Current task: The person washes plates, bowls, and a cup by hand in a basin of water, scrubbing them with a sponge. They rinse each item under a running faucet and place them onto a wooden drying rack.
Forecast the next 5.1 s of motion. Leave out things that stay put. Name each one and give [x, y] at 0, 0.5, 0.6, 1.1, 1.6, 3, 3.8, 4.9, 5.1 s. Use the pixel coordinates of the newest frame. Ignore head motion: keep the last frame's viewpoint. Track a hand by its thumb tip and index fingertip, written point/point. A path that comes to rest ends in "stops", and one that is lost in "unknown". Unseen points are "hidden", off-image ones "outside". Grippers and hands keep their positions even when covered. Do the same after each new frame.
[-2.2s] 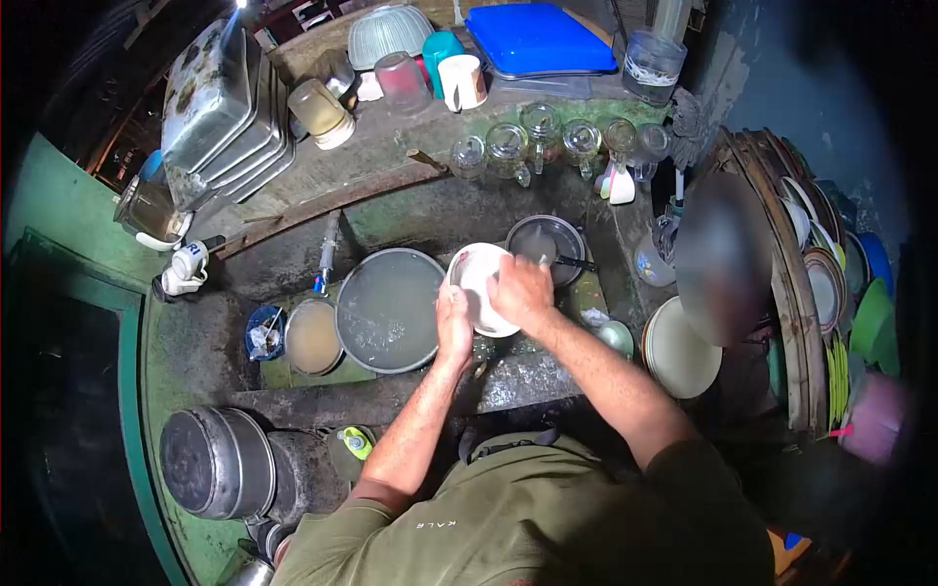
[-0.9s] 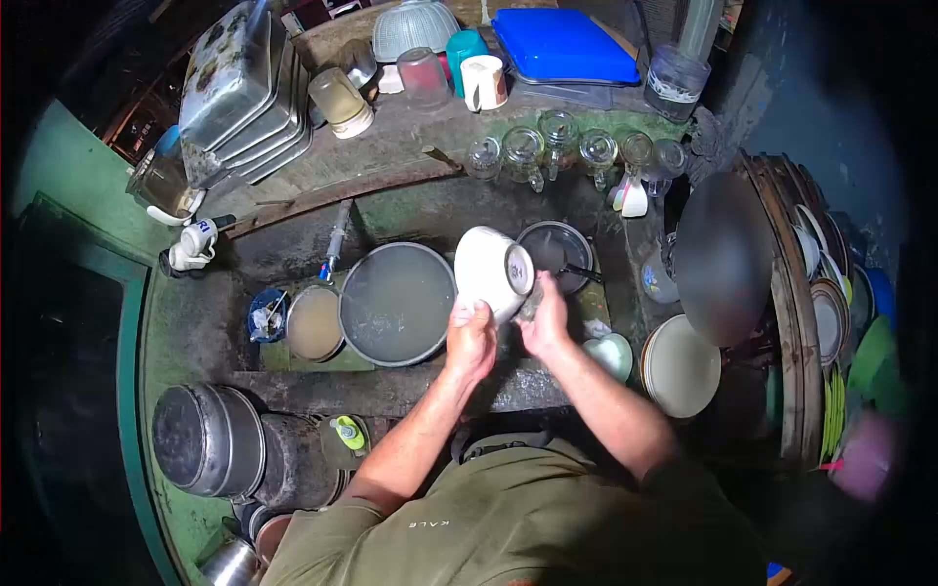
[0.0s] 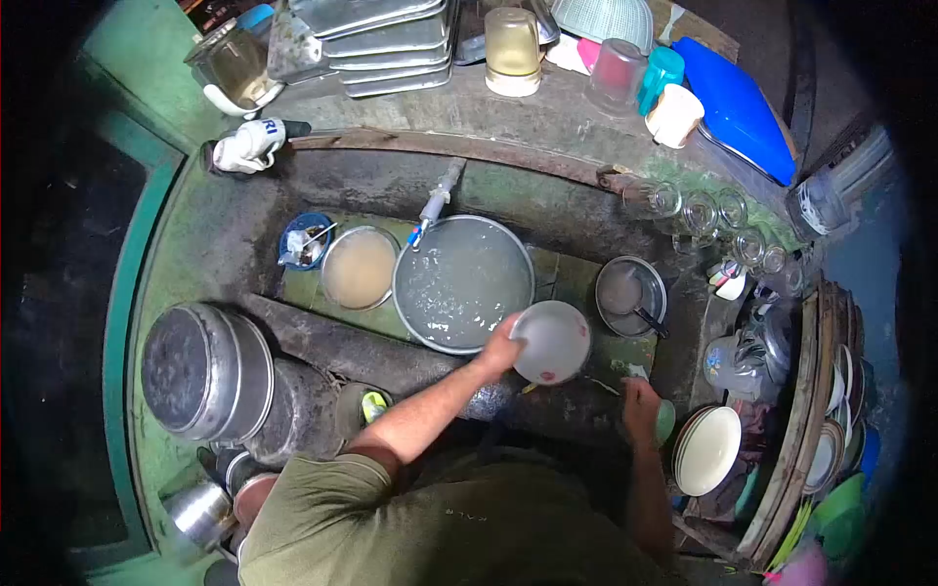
white ceramic bowl: [551, 343] [465, 289] [486, 290] [472, 263] [411, 257] [546, 309] [825, 392] [834, 383] [835, 379]
green scouring sponge: [635, 400] [640, 420] stops
left hand: [521, 344]/[528, 315] [458, 306]/[452, 291] [475, 304]/[469, 287] [460, 278]/[446, 256] [395, 260]/[402, 258] [444, 247]/[448, 247] [446, 338]/[445, 345] [454, 377]/[455, 384] [447, 378]/[449, 377]
right hand: [629, 385]/[626, 382] [608, 387]/[615, 375] [581, 364]/[585, 353] [484, 272]/[500, 261] [425, 261]/[425, 246] [553, 330]/[550, 327] [816, 407]/[820, 398] [834, 397]/[837, 387] [841, 393]/[841, 378]

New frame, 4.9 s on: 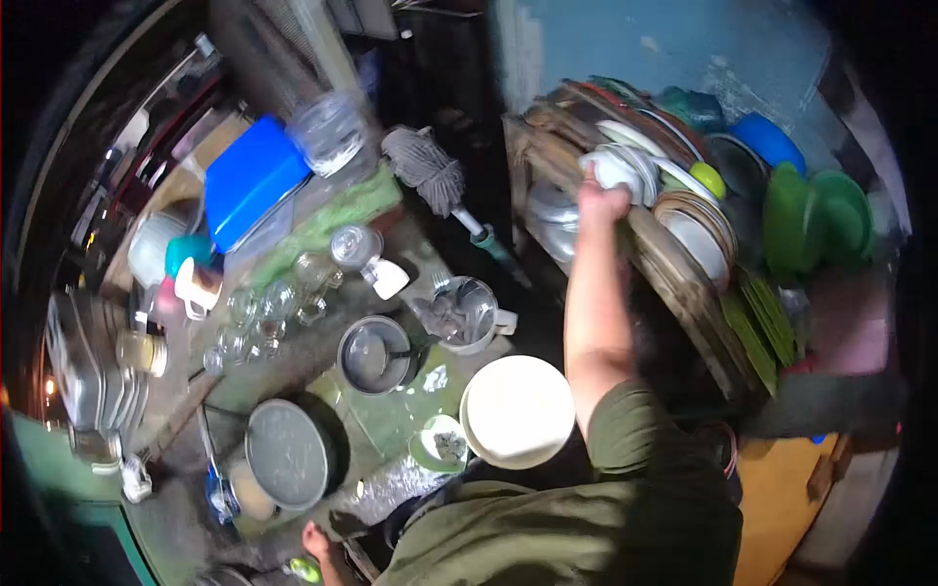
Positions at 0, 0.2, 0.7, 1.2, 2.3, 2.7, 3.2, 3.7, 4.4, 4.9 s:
white ceramic bowl: [610, 174] [621, 163] [632, 172] stops
green scouring sponge: [447, 444] [447, 444] [447, 444] [447, 444] [447, 444] [447, 444] [447, 444] [426, 446] [344, 479] [305, 462]
metal spoon: hidden hidden hidden hidden hidden [289, 452] [290, 463] [316, 447] [330, 471] [300, 477]
left hand: [311, 520]/[315, 523] [312, 523]/[316, 520] [302, 486]/[302, 485] [320, 447]/[317, 444] [290, 484]/[290, 479] [298, 452]/[304, 446] [296, 466]/[297, 467] [321, 459]/[324, 457] [335, 485]/[334, 467] [307, 496]/[308, 493]
right hand: [628, 182]/[625, 169] [645, 162]/[629, 151] [638, 220]/[620, 215] [701, 427]/[689, 431] [369, 368]/[375, 364] [296, 463]/[301, 461] [417, 452]/[426, 445] [423, 449]/[423, 441] [319, 438]/[318, 435] [292, 440]/[289, 448]

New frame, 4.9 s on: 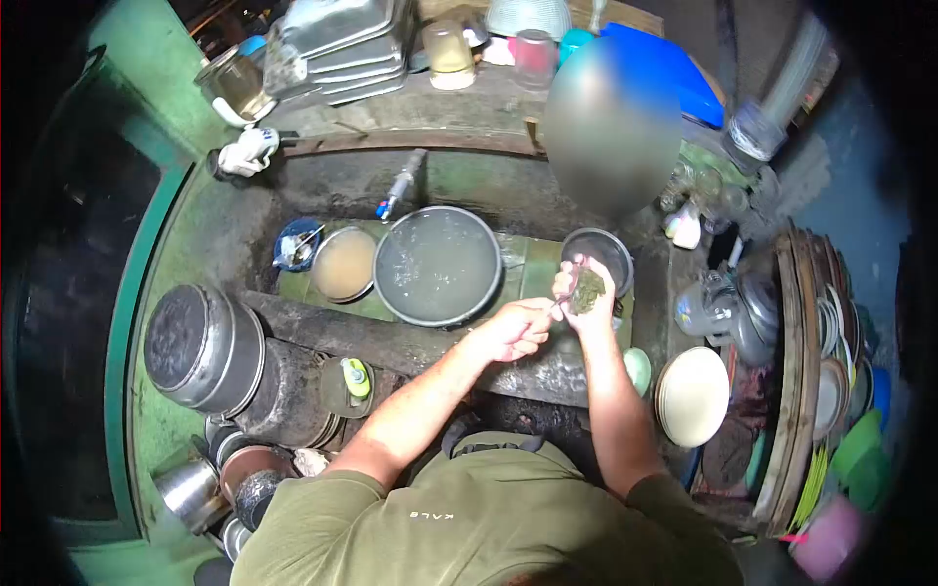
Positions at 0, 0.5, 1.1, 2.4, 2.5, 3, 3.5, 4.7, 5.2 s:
green scouring sponge: [586, 290] [492, 289] [598, 426] hidden hidden hidden [615, 372] stops
metal spoon: [566, 297] hidden hidden [446, 266] [523, 270] [734, 291] hidden hidden hidden
cream plate: [695, 396] [695, 396] [695, 396] [695, 396] [695, 396] [695, 396] [695, 396] [468, 262] [453, 273]
left hand: [549, 318]/[555, 317] [478, 263]/[487, 268] [413, 272]/[423, 277] [447, 263]/[453, 257] [519, 267]/[524, 265] [726, 302]/[731, 284] [561, 318]/[560, 322] [456, 279]/[449, 266] [428, 282]/[423, 277]
right hand: [585, 262]/[577, 266] [474, 284]/[476, 285] [594, 389]/[595, 400] [620, 539]/[619, 537] [619, 543]/[615, 541] [646, 526]/[642, 531] [642, 379]/[652, 371] [687, 375]/[688, 365] [585, 333]/[587, 329]

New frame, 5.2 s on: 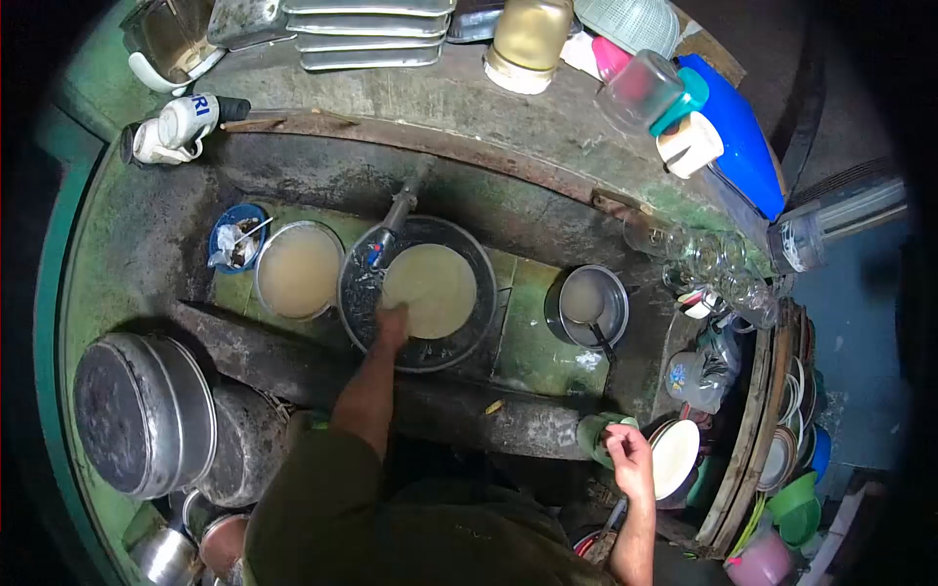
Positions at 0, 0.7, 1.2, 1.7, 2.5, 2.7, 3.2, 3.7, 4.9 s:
cream plate: [429, 290] [398, 288] [388, 283] [408, 271] [429, 285] [415, 293] [418, 300] [735, 433] [802, 436]
left hand: [404, 308]/[397, 299] [342, 286]/[351, 278] [326, 275]/[347, 272] [371, 268]/[373, 251] [394, 251]/[413, 256] [386, 275]/[394, 256] [368, 294]/[384, 287] [381, 279]/[387, 279] [570, 371]/[568, 365]
right hand: [609, 437]/[609, 430] [364, 291]/[363, 253] [423, 262]/[432, 249] [378, 307]/[381, 267] [444, 319]/[444, 306] [409, 347]/[403, 332] [454, 332]/[450, 322] [709, 477]/[728, 466] [800, 453]/[807, 443]

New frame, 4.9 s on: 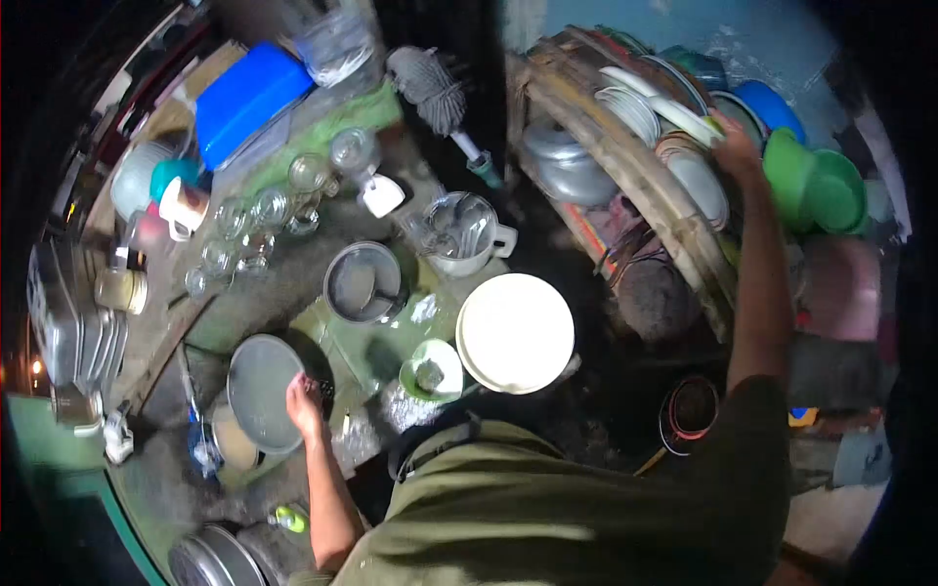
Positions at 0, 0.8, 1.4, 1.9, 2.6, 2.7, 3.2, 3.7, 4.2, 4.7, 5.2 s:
cream plate: [517, 333] [511, 328] [262, 399] [250, 388] [216, 424] [208, 432] [235, 387] [216, 417] [247, 401] [690, 119] [699, 125]
left hand: [298, 379]/[304, 373] [456, 323]/[445, 306] [269, 417]/[263, 418] [252, 405]/[243, 396] [208, 447]/[216, 435] [202, 452]/[209, 441] [225, 400]/[246, 395] [213, 435]/[212, 424] [233, 400]/[240, 393] [265, 422]/[269, 417] [306, 373]/[312, 368]
right hand: [715, 136]/[711, 117] [566, 320]/[569, 311] [554, 343]/[567, 332] [411, 376]/[416, 364] [218, 423]/[207, 404] [218, 433]/[210, 410] [227, 370]/[224, 360] [210, 425]/[202, 403] [272, 417]/[274, 402] [719, 140]/[709, 126] [697, 130]/[690, 150]

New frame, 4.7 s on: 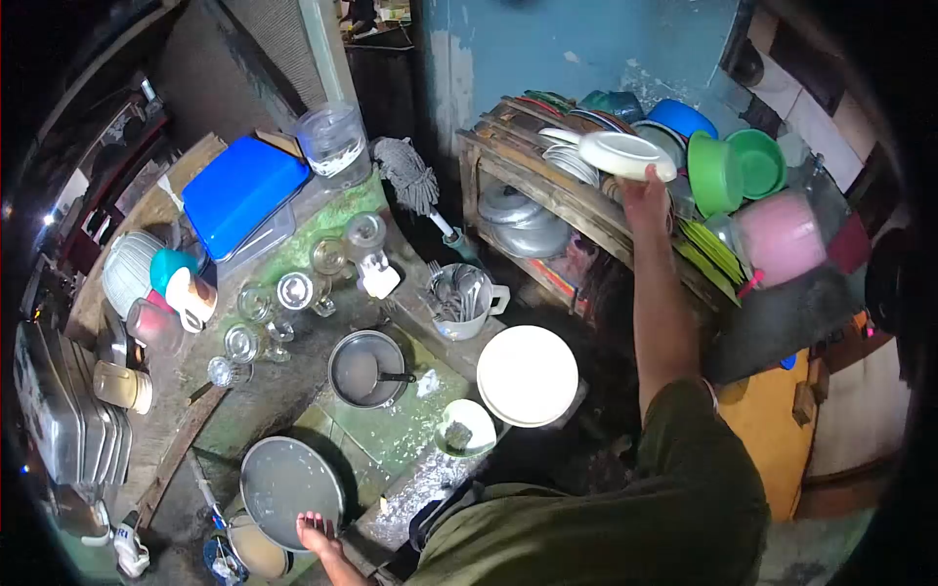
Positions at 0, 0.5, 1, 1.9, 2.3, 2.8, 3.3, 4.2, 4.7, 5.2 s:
cream plate: [528, 375] [528, 375] [525, 372] [291, 467] [287, 493] [253, 483] [238, 538] [252, 510] [279, 513] [539, 211]
left hand: [298, 519]/[301, 513] [341, 456]/[346, 451] [474, 384]/[471, 378] [294, 495]/[280, 482] [293, 515]/[285, 515] [269, 507]/[249, 496] [231, 559]/[231, 548] [248, 527]/[243, 517] [256, 513]/[262, 506] [284, 521]/[291, 517]
right hand: [652, 164]/[642, 156] [632, 161]/[629, 180] [558, 344]/[564, 340] [374, 467]/[372, 455] [381, 481]/[381, 469] [288, 503]/[287, 493] [248, 528]/[233, 506] [251, 539]/[231, 522] [297, 522]/[291, 509] [587, 248]/[575, 235]

